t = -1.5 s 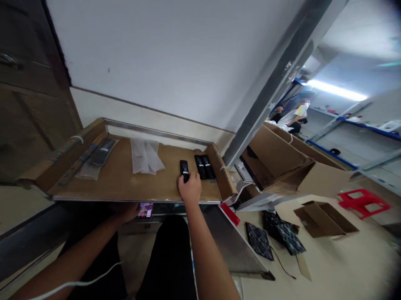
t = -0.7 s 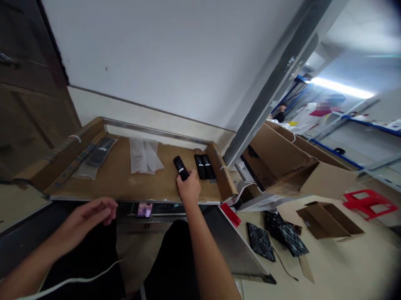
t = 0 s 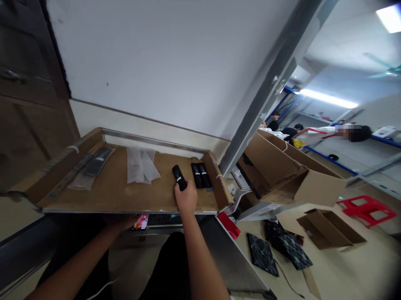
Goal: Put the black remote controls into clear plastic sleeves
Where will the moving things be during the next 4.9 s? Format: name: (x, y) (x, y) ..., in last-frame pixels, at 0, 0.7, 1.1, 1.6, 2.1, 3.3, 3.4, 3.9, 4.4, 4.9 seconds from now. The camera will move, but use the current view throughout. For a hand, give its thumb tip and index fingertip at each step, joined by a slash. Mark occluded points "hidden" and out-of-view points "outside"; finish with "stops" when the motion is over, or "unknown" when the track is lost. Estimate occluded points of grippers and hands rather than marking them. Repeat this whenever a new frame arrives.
black remote control: (180, 178) (180, 175) (166, 182) (158, 186) (158, 184) (157, 181) (157, 182) (157, 180) (173, 177) (168, 169)
clear plastic sleeve: (134, 165) (134, 165) (132, 164) (131, 162) (131, 162) (130, 170) (132, 171) (144, 172) (172, 169) (166, 167)
right hand: (179, 185)/(184, 181) (182, 186)/(183, 180) (169, 190)/(170, 187) (162, 188)/(162, 192) (161, 185)/(161, 189) (161, 185)/(160, 188) (161, 185)/(160, 185) (169, 180)/(165, 184) (171, 181)/(174, 175) (171, 182)/(175, 181)

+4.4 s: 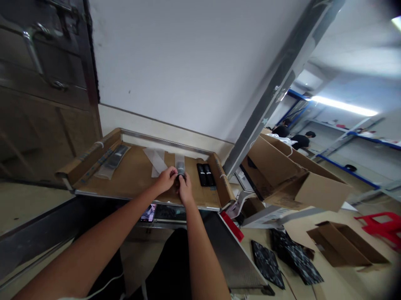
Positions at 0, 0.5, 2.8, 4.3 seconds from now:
black remote control: (180, 173) (176, 166) hidden (127, 161)
black remote control: (202, 174) (202, 174) (202, 174) (194, 172)
clear plastic sleeve: (180, 166) (175, 164) hidden (125, 163)
right hand: (178, 176)/(181, 172) (178, 178)/(182, 177) (174, 184)/(172, 185) (192, 178)/(197, 175)

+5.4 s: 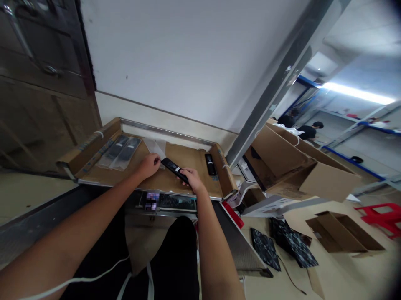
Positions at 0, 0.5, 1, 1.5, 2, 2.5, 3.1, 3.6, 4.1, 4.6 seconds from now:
black remote control: (175, 170) (173, 171) (173, 169) (171, 167) (170, 164) (171, 165) (170, 164) (171, 164) (166, 158) (169, 165)
clear plastic sleeve: (154, 149) (153, 150) (153, 149) (157, 153) (164, 155) (168, 155) (172, 157) (168, 156) (165, 156) (167, 163)
left hand: (159, 161)/(160, 162) (160, 160)/(161, 161) (160, 162)/(159, 162) (163, 167)/(164, 167) (166, 172)/(169, 173) (168, 171)/(172, 171) (164, 166)/(165, 167) (167, 171)/(166, 172) (170, 175)/(166, 176) (169, 162)/(166, 158)

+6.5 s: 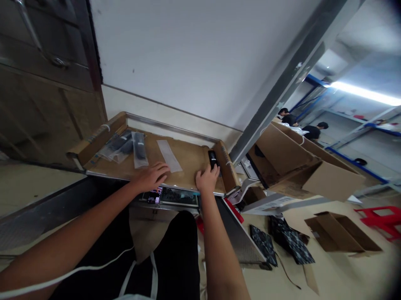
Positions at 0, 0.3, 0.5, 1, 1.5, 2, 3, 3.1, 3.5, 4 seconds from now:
black remote control: (213, 160) (212, 159) (211, 159) (211, 160) (207, 160) stops
left hand: (165, 176)/(171, 172) (154, 211)/(155, 210) (149, 211)/(151, 205) (147, 202)/(150, 199) (148, 203)/(151, 200) (147, 198)/(147, 199) (145, 205)/(154, 198) (146, 205)/(155, 198) (146, 201)/(153, 190) (147, 198)/(150, 192)

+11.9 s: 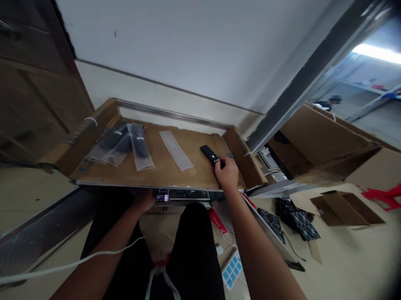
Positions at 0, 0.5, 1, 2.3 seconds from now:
right hand: (219, 161)/(219, 161) (220, 161)/(219, 162) (226, 165)/(225, 169) (229, 166)/(227, 171)

